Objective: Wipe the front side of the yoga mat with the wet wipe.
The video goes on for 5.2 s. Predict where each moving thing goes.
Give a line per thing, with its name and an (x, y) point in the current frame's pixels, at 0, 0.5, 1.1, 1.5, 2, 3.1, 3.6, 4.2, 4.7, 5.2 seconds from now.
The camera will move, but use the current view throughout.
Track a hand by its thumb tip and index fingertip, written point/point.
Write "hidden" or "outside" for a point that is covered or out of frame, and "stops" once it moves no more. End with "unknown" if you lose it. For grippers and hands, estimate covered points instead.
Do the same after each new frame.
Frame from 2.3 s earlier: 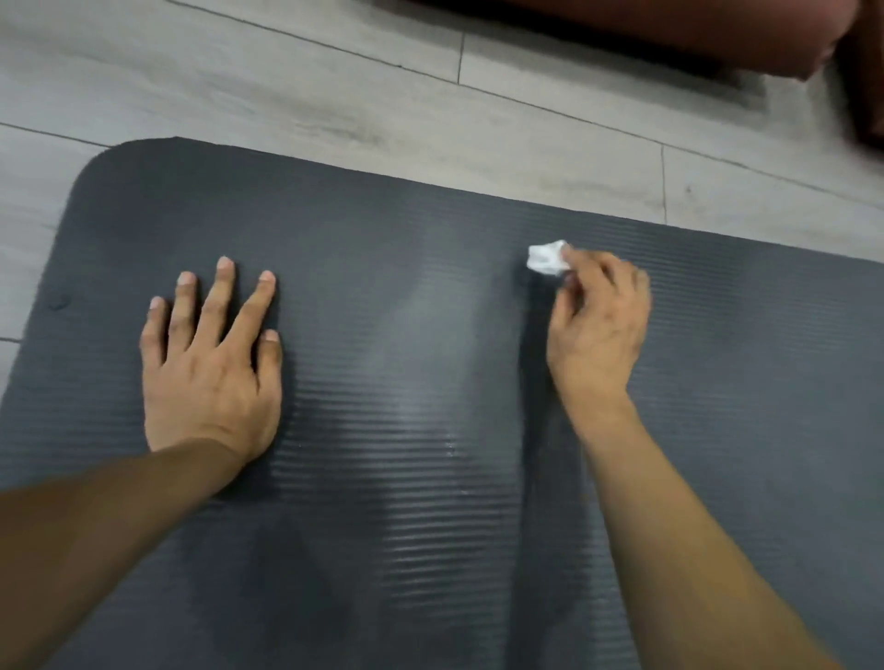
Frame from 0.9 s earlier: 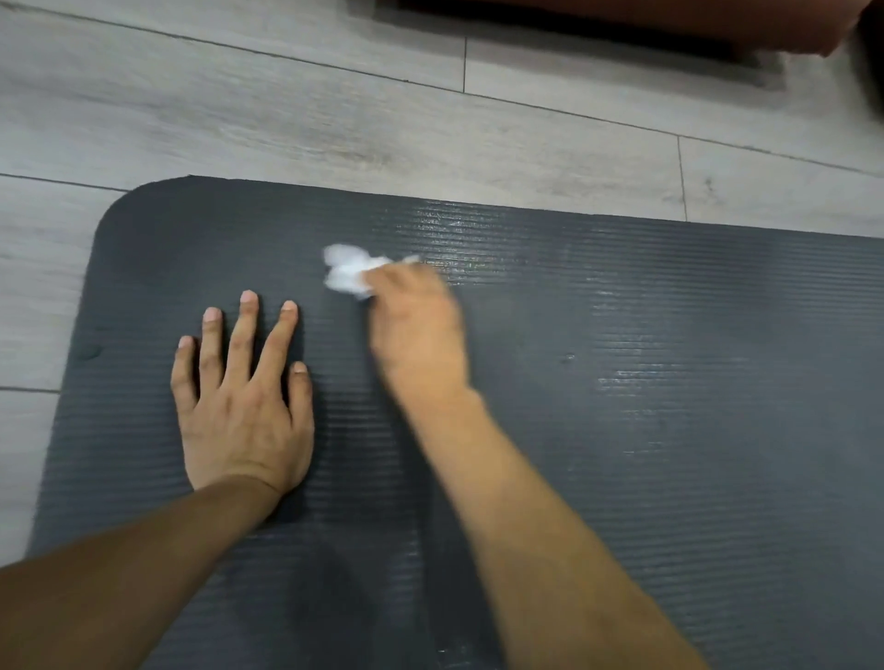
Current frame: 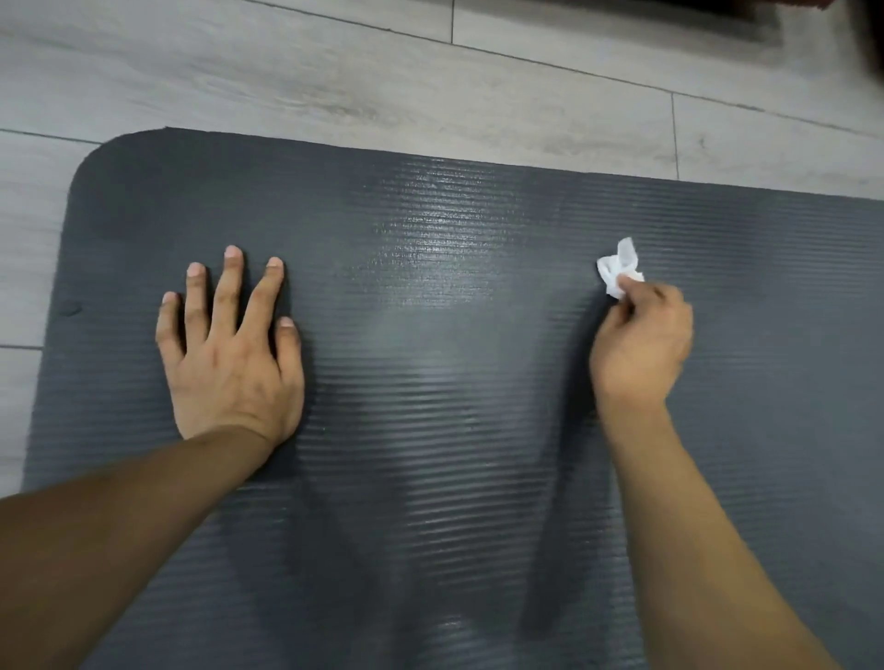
crumpled white wet wipe: (620, 269) (601, 300) (603, 301) (251, 386) (384, 381) (404, 465) (576, 471) (579, 503) (627, 545) (535, 596)
left hand: (279, 319)/(262, 263) (276, 318)/(264, 262) outside/(291, 608) outside/(292, 594) outside/(291, 593) outside/(287, 594) outside/(289, 594) outside outside outside
right hand: (630, 311)/(625, 286) (605, 341)/(597, 312) (620, 338)/(612, 312) (294, 424)/(281, 413) (416, 430)/(395, 404) (433, 504)/(404, 471) (587, 526)/(568, 488) (591, 562)/(577, 516) (647, 602)/(631, 550) (570, 649)/(547, 599)

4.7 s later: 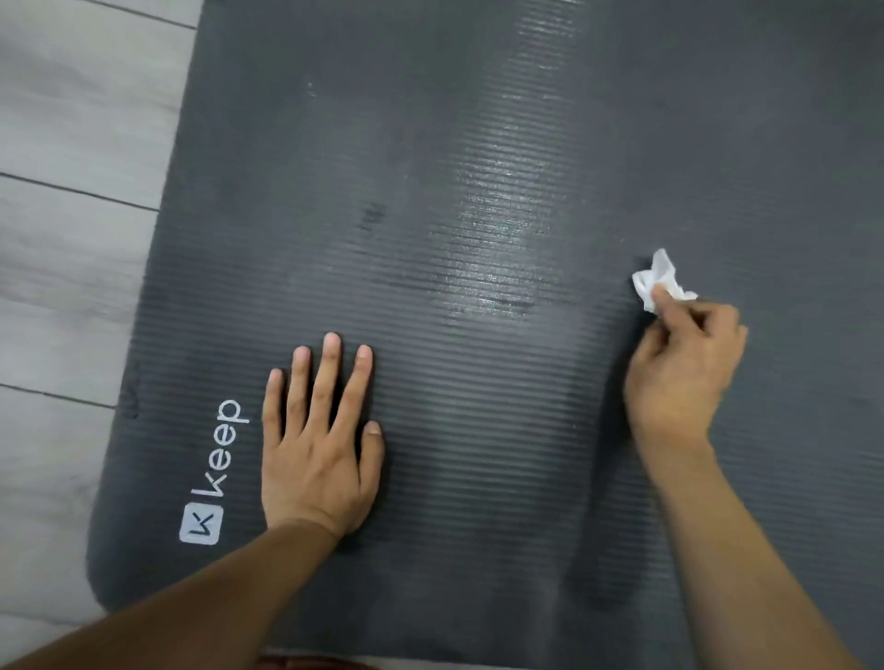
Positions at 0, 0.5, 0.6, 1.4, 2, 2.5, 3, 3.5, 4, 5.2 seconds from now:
crumpled white wet wipe: (659, 282) (564, 301) (695, 327) (553, 354) (611, 415) (668, 466) (650, 493) (645, 518) (559, 545) (699, 620)
left hand: (365, 419)/(354, 351) (364, 416)/(353, 349) (364, 417)/(351, 348) (362, 420)/(349, 351) (322, 526)/(318, 456) (321, 525)/(317, 456) (319, 526)/(317, 457) (318, 528)/(316, 459) stops
right hand: (667, 330)/(662, 291) (588, 347)/(575, 312) (696, 373)/(689, 337) (538, 403)/(543, 375) (601, 460)/(602, 429) (662, 512)/(665, 482) (652, 557)/(658, 511) (651, 580)/(657, 543) (582, 599)/(580, 558) outside/(704, 631)

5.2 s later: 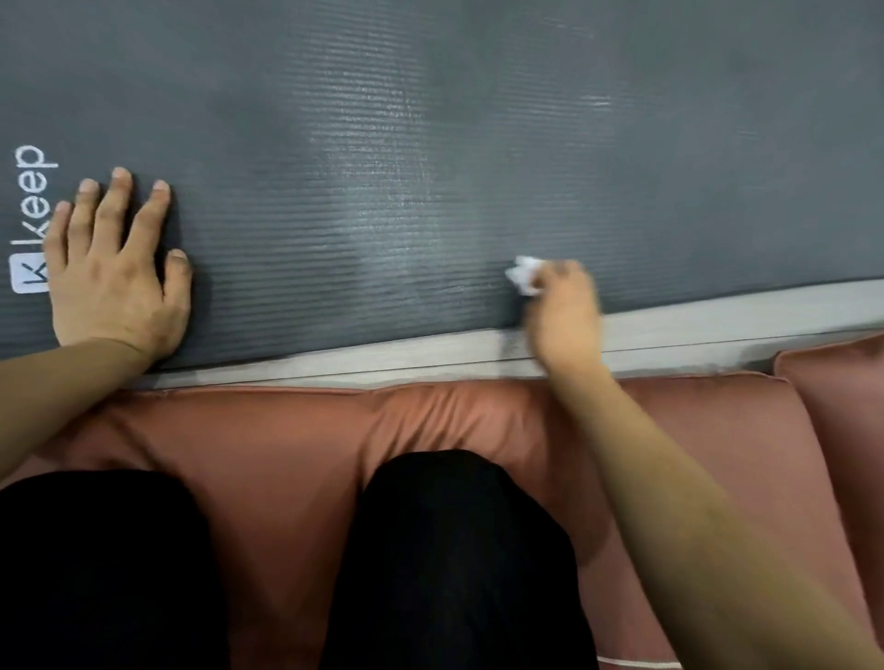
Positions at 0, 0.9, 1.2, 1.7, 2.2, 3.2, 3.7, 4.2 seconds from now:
crumpled white wet wipe: (526, 275) (260, 293) (189, 135) outside outside outside outside outside
left hand: (175, 249)/(151, 184) (172, 255)/(151, 189) (140, 199)/(135, 168) outside outside outside outside outside
right hand: (543, 302)/(533, 284) (295, 302)/(279, 298) (225, 145)/(211, 143) outside outside outside outside outside

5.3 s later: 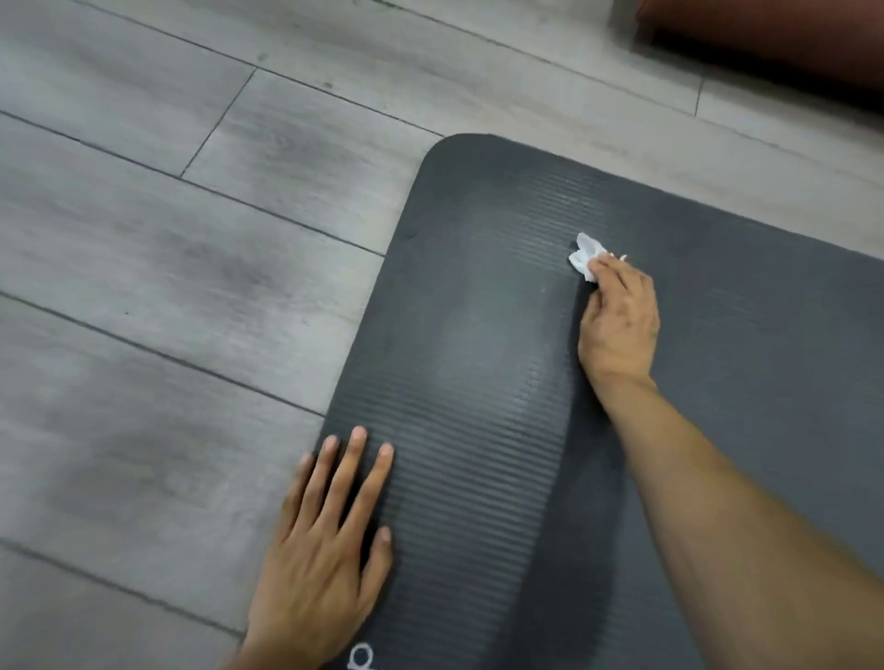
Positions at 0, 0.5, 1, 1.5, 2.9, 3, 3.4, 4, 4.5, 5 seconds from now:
crumpled white wet wipe: (588, 256) (447, 212) (575, 266) (463, 384) (431, 224) (412, 246) (518, 355) (591, 437) (560, 462) (500, 482)
left hand: (383, 524)/(382, 446) (382, 523)/(379, 445) (381, 516)/(385, 443) (386, 560)/(391, 450) (365, 565)/(375, 464) (364, 563)/(375, 465) (361, 556)/(374, 465) (297, 627)/(318, 536) (292, 641)/(314, 551) (292, 637)/(316, 544)
right hand: (609, 293)/(598, 266) (473, 237)/(458, 229) (603, 305)/(585, 289) (487, 423)/(456, 392) (453, 243)/(443, 234) (434, 273)/(424, 260) (538, 395)/(521, 368) (604, 502)/(586, 463) (569, 524)/(553, 481) (523, 546)/(506, 504)

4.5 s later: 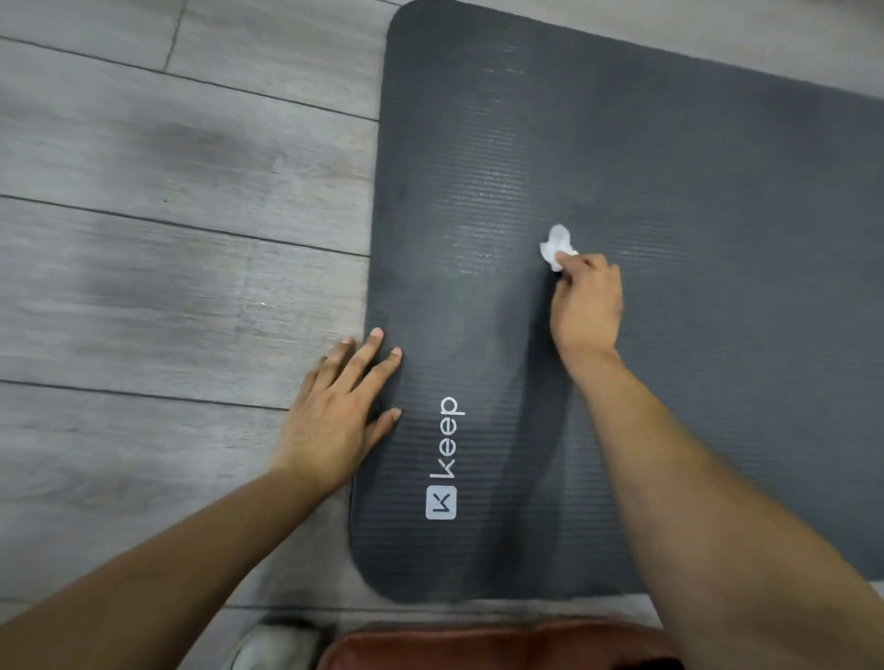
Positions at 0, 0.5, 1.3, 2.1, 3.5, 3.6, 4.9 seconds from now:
crumpled white wet wipe: (558, 247) (518, 271) (505, 301) (378, 364) (416, 311) (372, 377) (392, 493)
left hand: (397, 406)/(390, 353) (396, 404)/(392, 343) (373, 440)/(366, 388) (367, 462)/(353, 398) (371, 459)/(362, 392) (365, 461)/(356, 397) (359, 471)/(364, 411)
right hand: (572, 288)/(555, 266) (544, 309)/(525, 287) (511, 339)/(500, 320) (403, 398)/(387, 368) (431, 356)/(423, 325) (381, 426)/(378, 385) (417, 537)/(408, 520)

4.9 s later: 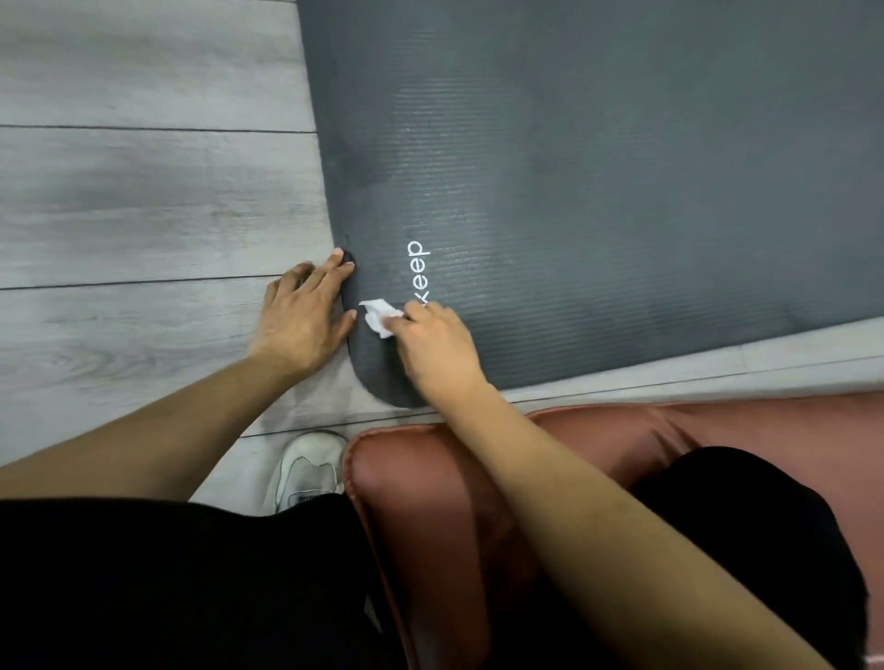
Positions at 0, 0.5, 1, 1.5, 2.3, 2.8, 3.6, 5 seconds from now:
crumpled white wet wipe: (381, 316) (370, 357) (402, 369) (613, 334) (705, 303) (791, 300) (355, 382) (333, 159)
left hand: (351, 311)/(344, 263) (353, 314)/(346, 264) (370, 340)/(397, 295) (388, 342)/(414, 300) (495, 347)/(497, 310) (497, 340)/(502, 307) (367, 298)/(368, 271) (357, 312)/(336, 281)
right hand: (409, 347)/(399, 336) (398, 374)/(386, 366) (430, 382)/(419, 374) (633, 355)/(625, 341) (735, 314)/(726, 303) (793, 311)/(792, 313) (380, 385)/(373, 376) (362, 155)/(350, 152)

